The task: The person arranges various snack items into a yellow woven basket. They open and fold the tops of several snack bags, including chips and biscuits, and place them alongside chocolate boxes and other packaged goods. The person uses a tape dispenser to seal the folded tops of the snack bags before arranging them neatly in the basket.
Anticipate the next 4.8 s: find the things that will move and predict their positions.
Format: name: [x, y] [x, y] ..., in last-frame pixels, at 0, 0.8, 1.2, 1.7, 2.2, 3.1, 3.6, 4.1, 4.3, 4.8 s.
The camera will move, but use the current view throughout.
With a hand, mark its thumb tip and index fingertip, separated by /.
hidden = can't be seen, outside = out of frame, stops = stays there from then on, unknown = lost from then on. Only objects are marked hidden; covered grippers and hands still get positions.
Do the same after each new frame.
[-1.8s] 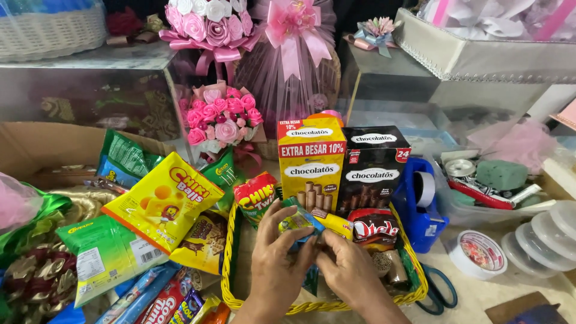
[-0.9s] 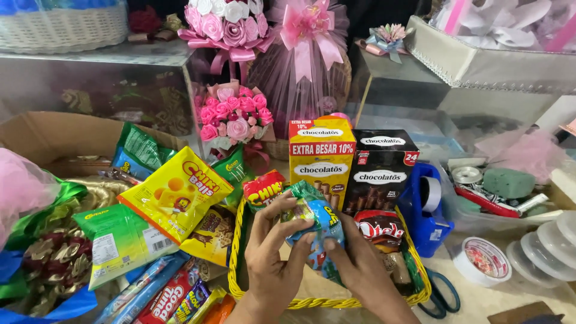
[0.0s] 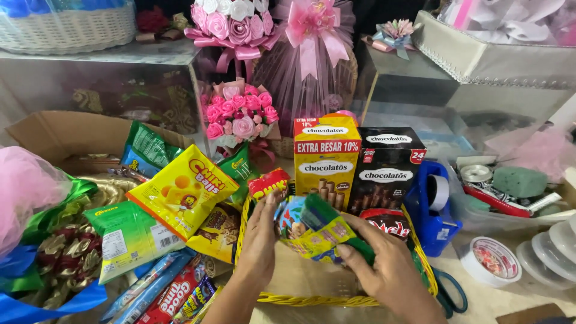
green, blue and yellow snack bag: [317, 230] [302, 257] [303, 262] [299, 260] [309, 258] stops
left hand: [269, 198]/[284, 189] [296, 237]/[294, 237] [297, 236]/[281, 245] [291, 235]/[274, 242] [308, 255]/[307, 242] [315, 279]/[308, 246] stops
right hand: [338, 246]/[335, 213] [317, 250]/[318, 234] [322, 247]/[323, 245] [316, 265]/[309, 242] [317, 264]/[313, 244] [409, 223]/[406, 208] [443, 211]/[445, 230] [449, 210]/[452, 216] [455, 213]/[456, 226] [447, 228]/[457, 243]

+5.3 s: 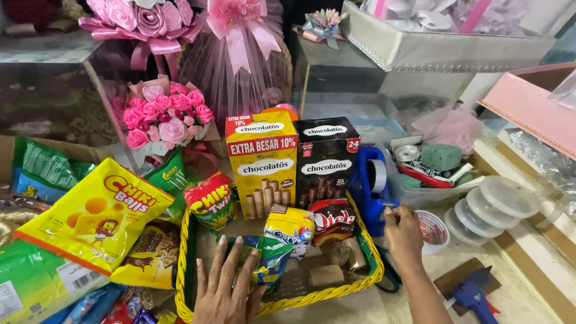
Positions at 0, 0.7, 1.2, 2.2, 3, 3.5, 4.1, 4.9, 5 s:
green, blue and yellow snack bag: [258, 260] [261, 261] [261, 264] [257, 268] [251, 263] [255, 256] [254, 257] [264, 268] [265, 270]
left hand: [269, 285]/[257, 251] [269, 287]/[262, 254] [272, 295]/[266, 266] [264, 295]/[260, 272] [269, 293]/[252, 261] [270, 290]/[255, 259] [271, 292]/[256, 261] [272, 299]/[233, 238] [276, 300]/[235, 240]
right hand: [389, 210]/[389, 215] [365, 216]/[359, 224] [271, 237]/[259, 248] [273, 243]/[254, 249] [263, 266]/[254, 254] [263, 273]/[273, 242] [258, 278]/[262, 249] [300, 263]/[304, 297] [294, 268]/[299, 300]

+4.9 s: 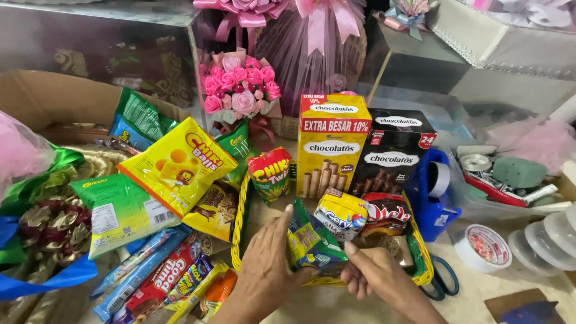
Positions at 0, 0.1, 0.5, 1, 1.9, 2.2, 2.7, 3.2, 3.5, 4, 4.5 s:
green, blue and yellow snack bag: [311, 242] [312, 244] [312, 249] [310, 246] [307, 236] [308, 223] [301, 226] [300, 219] [300, 217] [300, 218] [310, 220]
yellow and white Gery snack packet: [341, 213] [341, 213] [341, 213] [341, 213] [341, 213] [341, 213] [341, 213] [341, 213] [349, 212] stops
left hand: [313, 273]/[288, 208] [319, 274]/[290, 209] [306, 220]/[283, 229] [298, 205]/[293, 227] [285, 200]/[289, 204] [298, 208]/[292, 191] [301, 245]/[288, 194] [300, 240]/[280, 193] [298, 238]/[278, 193] [301, 237]/[278, 194] [312, 242]/[287, 192]
right hand: [347, 245]/[345, 278] [339, 249]/[340, 280] [327, 267]/[327, 288] [328, 264]/[327, 277] [336, 215]/[342, 222] [336, 202]/[336, 206] [323, 225]/[318, 228] [328, 249]/[316, 252] [327, 256]/[303, 242] [322, 244]/[332, 236] [318, 252]/[324, 222]

